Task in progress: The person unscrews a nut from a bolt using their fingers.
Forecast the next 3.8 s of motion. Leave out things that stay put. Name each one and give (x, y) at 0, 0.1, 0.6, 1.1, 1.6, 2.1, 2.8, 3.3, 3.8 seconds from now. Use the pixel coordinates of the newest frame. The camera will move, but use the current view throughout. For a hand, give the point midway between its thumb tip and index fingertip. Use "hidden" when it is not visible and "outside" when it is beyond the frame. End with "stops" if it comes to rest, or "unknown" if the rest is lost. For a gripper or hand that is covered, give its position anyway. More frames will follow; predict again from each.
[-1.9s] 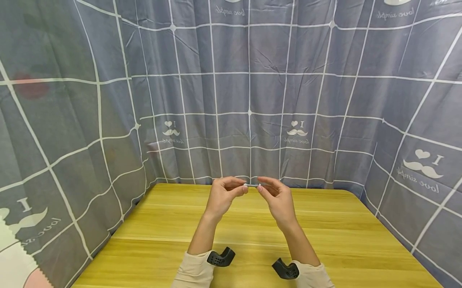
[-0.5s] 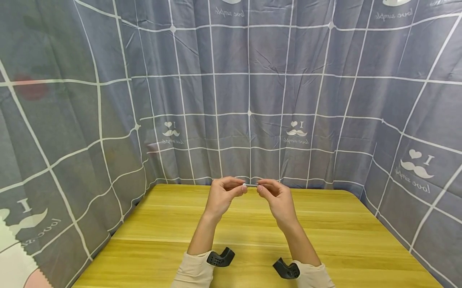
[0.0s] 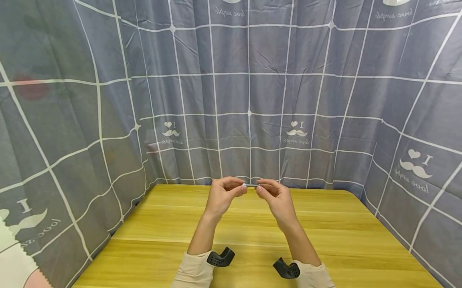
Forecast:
silver metal bolt: (250, 186) (250, 186) (250, 186) (250, 186) (250, 186) (250, 185) (248, 195) (240, 211) (235, 217)
small metal nut: (258, 186) (259, 186) (258, 186) (259, 186) (259, 186) (259, 185) (270, 195) (282, 209) (285, 220)
left hand: (244, 186) (244, 186) (244, 186) (244, 187) (244, 187) (243, 187) (242, 197) (234, 211) (230, 218)
right hand: (255, 186) (255, 186) (255, 186) (255, 186) (256, 185) (256, 186) (266, 195) (279, 208) (283, 221)

